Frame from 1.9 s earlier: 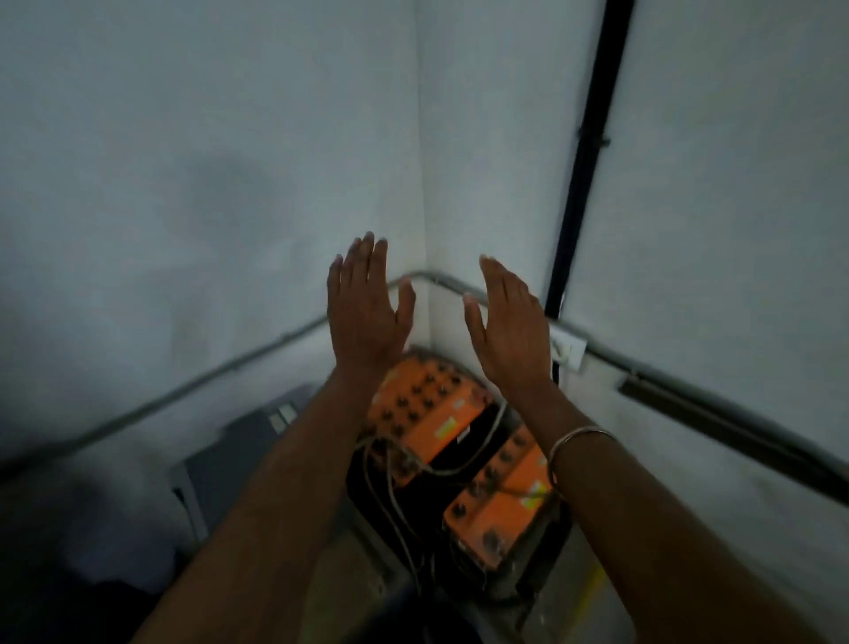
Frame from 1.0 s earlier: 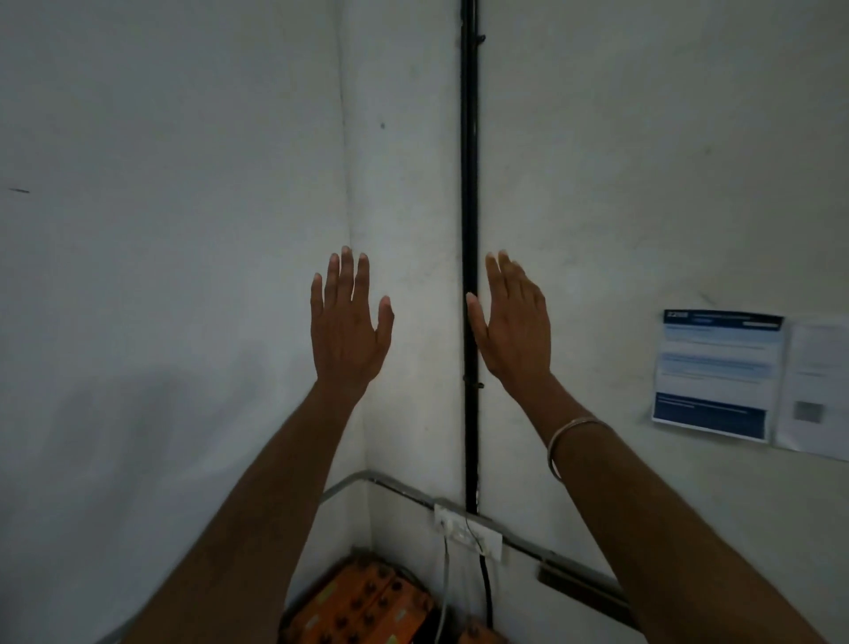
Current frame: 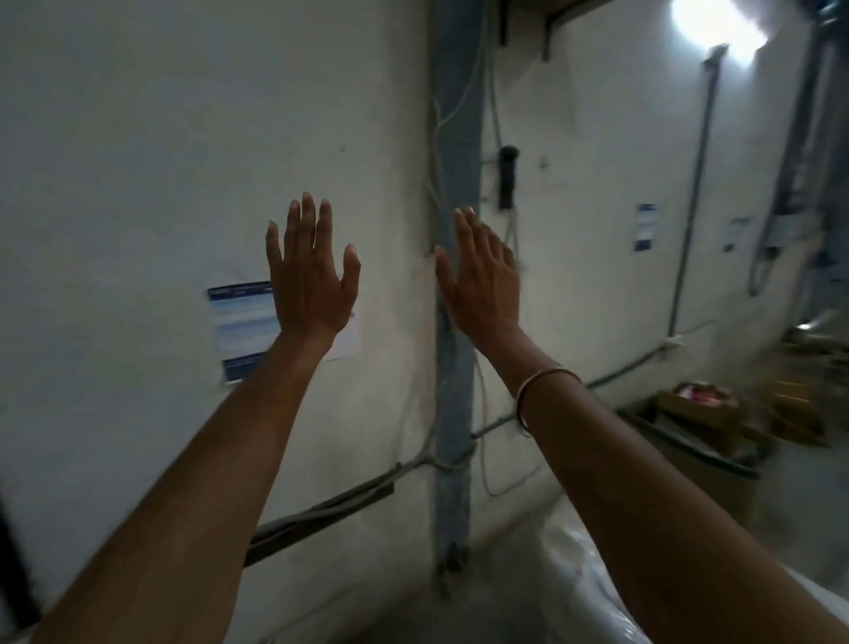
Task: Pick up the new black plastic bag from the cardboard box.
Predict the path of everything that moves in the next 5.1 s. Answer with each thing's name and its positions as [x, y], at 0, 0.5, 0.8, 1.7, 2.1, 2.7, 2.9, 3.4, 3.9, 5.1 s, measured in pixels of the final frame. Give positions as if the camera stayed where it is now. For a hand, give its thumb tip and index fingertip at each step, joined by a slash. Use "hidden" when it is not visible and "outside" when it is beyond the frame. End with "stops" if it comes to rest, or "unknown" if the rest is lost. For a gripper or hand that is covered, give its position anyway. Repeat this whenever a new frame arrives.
left hand: [346, 245]/[321, 208] [794, 226]/[756, 171] outside unknown
right hand: [441, 250]/[462, 215] outside outside unknown

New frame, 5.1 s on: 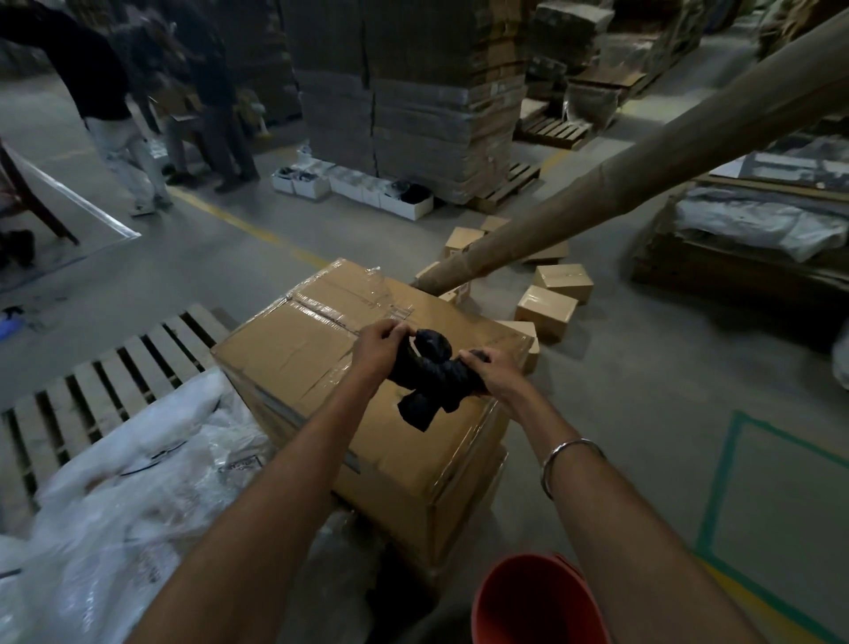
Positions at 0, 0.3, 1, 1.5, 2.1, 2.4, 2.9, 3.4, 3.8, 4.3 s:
black plastic bag: [427, 374] [438, 364] [441, 353] [428, 388] [413, 350] [407, 340] [411, 308] [384, 443] [399, 418] [363, 435]
roll of black plastic bags: [448, 376] [454, 350] [465, 318] [467, 337] [462, 326] [455, 300] [448, 396] [460, 315] [475, 356] [503, 313]
left hand: [402, 324]/[412, 337] [429, 327]/[425, 357] [418, 364]/[405, 399] [447, 342]/[439, 316] [371, 323]/[372, 326] [375, 333]/[388, 364] [384, 324]/[394, 331] [425, 387]/[422, 402] [404, 362]/[400, 366] [391, 374]/[391, 393]
right hand: [461, 351]/[461, 357] [472, 342]/[475, 348] [488, 319]/[490, 322] [463, 333]/[466, 327] [495, 328]/[501, 324] [500, 314]/[502, 315] [485, 355]/[475, 357] [501, 312]/[500, 315] [489, 340]/[487, 349] [533, 306]/[535, 315]

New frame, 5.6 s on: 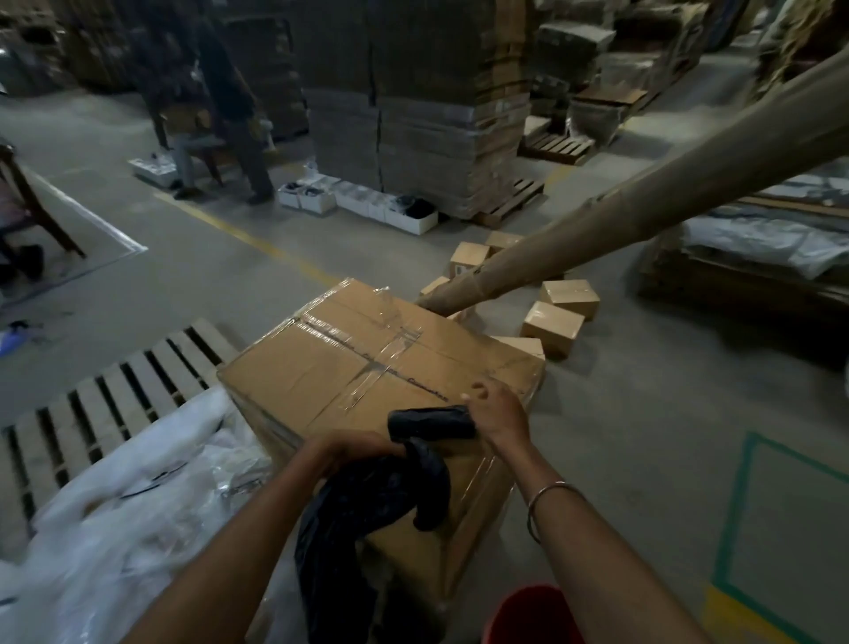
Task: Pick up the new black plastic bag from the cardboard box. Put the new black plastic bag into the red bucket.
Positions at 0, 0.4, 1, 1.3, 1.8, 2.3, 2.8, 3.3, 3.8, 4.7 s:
black plastic bag: [353, 511] [392, 440] [518, 397] [817, 450] outside outside outside outside outside outside
roll of black plastic bags: [432, 424] [434, 454] [437, 547] stops
left hand: [410, 454]/[402, 472] [434, 362]/[423, 373] [591, 224]/[573, 220] outside unknown
right hand: [463, 396]/[466, 390] [465, 346]/[466, 350] [594, 274]/[585, 260] outside unknown

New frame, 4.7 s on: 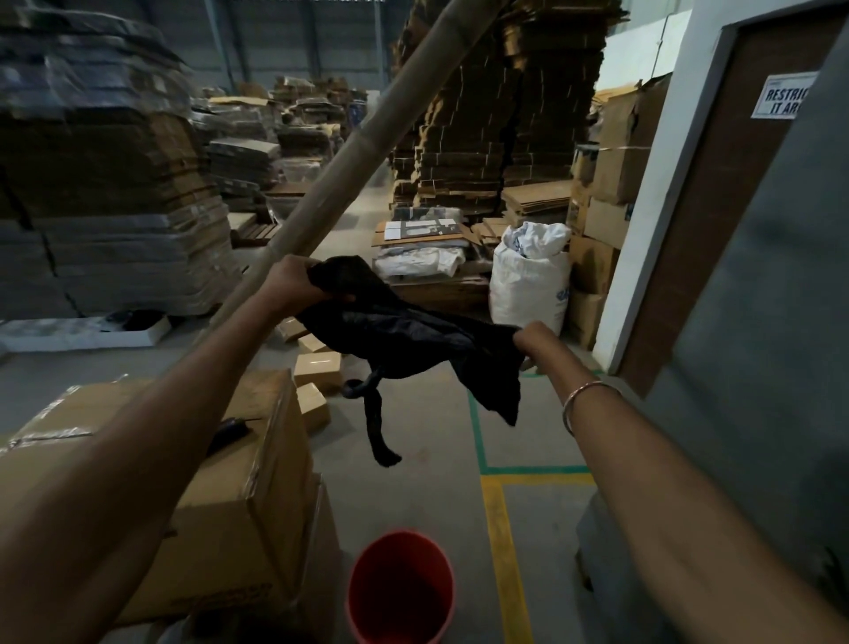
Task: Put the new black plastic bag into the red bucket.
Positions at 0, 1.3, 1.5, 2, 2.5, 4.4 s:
black plastic bag: [409, 337] [434, 224] [449, 426] [423, 375] [408, 367] [404, 469]
left hand: [344, 293]/[333, 283] [315, 216]/[324, 211] [336, 329]/[337, 327] [315, 276]/[319, 299] [307, 260]/[303, 276] [336, 476]/[348, 475]
right hand: [519, 346]/[518, 353] [541, 206]/[543, 187] [509, 395]/[514, 405] [519, 289]/[528, 290] [508, 337]/[534, 340] [517, 440]/[512, 445]

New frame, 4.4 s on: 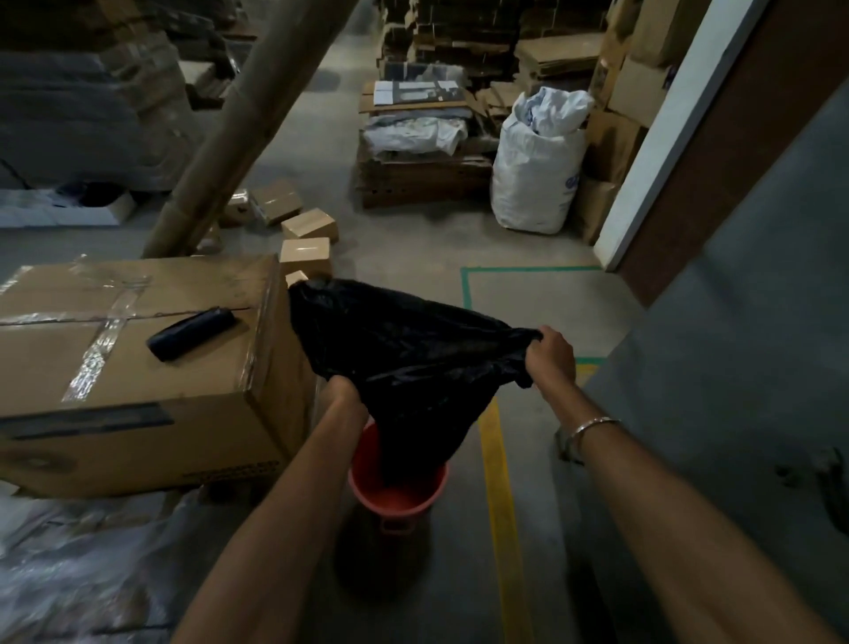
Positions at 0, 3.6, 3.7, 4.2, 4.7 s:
black plastic bag: [414, 369] [396, 455] [397, 456] [398, 462] [395, 469]
left hand: [340, 375]/[352, 373] [334, 458]/[332, 470] [342, 465]/[341, 480] [345, 495]/[356, 494] [357, 504]/[369, 504]
right hand: [541, 342]/[533, 347] [438, 422]/[447, 436] [438, 427]/[449, 440] [448, 449]/[448, 457] [448, 463]/[443, 473]

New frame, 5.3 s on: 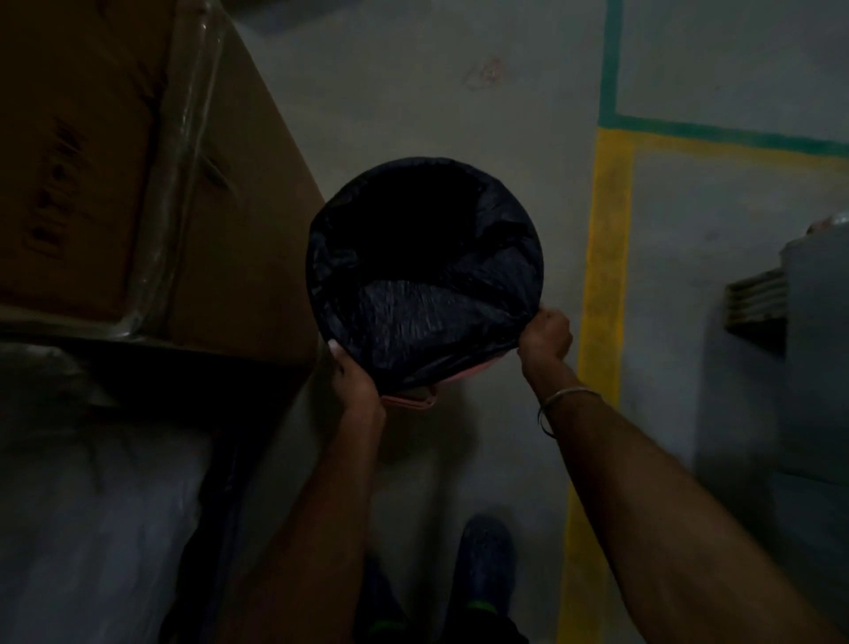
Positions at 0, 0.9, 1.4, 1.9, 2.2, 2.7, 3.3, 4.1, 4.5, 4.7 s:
black plastic bag: [424, 272] [428, 267] [425, 282] [428, 303] [427, 314] [428, 311] [431, 319] [434, 312] [428, 302] [429, 302]
left hand: [332, 345]/[352, 360] [381, 335]/[343, 305] [372, 395]/[385, 382] [408, 322]/[402, 283] [356, 368]/[350, 325] [409, 336]/[395, 328] [366, 335]/[374, 323] [421, 366]/[394, 353] [366, 341]/[334, 312] [354, 387]/[343, 390]
right hand: [546, 315]/[531, 324] [495, 290]/[508, 267] [474, 380]/[462, 364] [440, 318]/[436, 293] [474, 353]/[472, 331] [449, 318]/[449, 320] [467, 348]/[471, 342] [453, 345]/[456, 343] [456, 316]/[466, 311] [481, 315]/[491, 300]

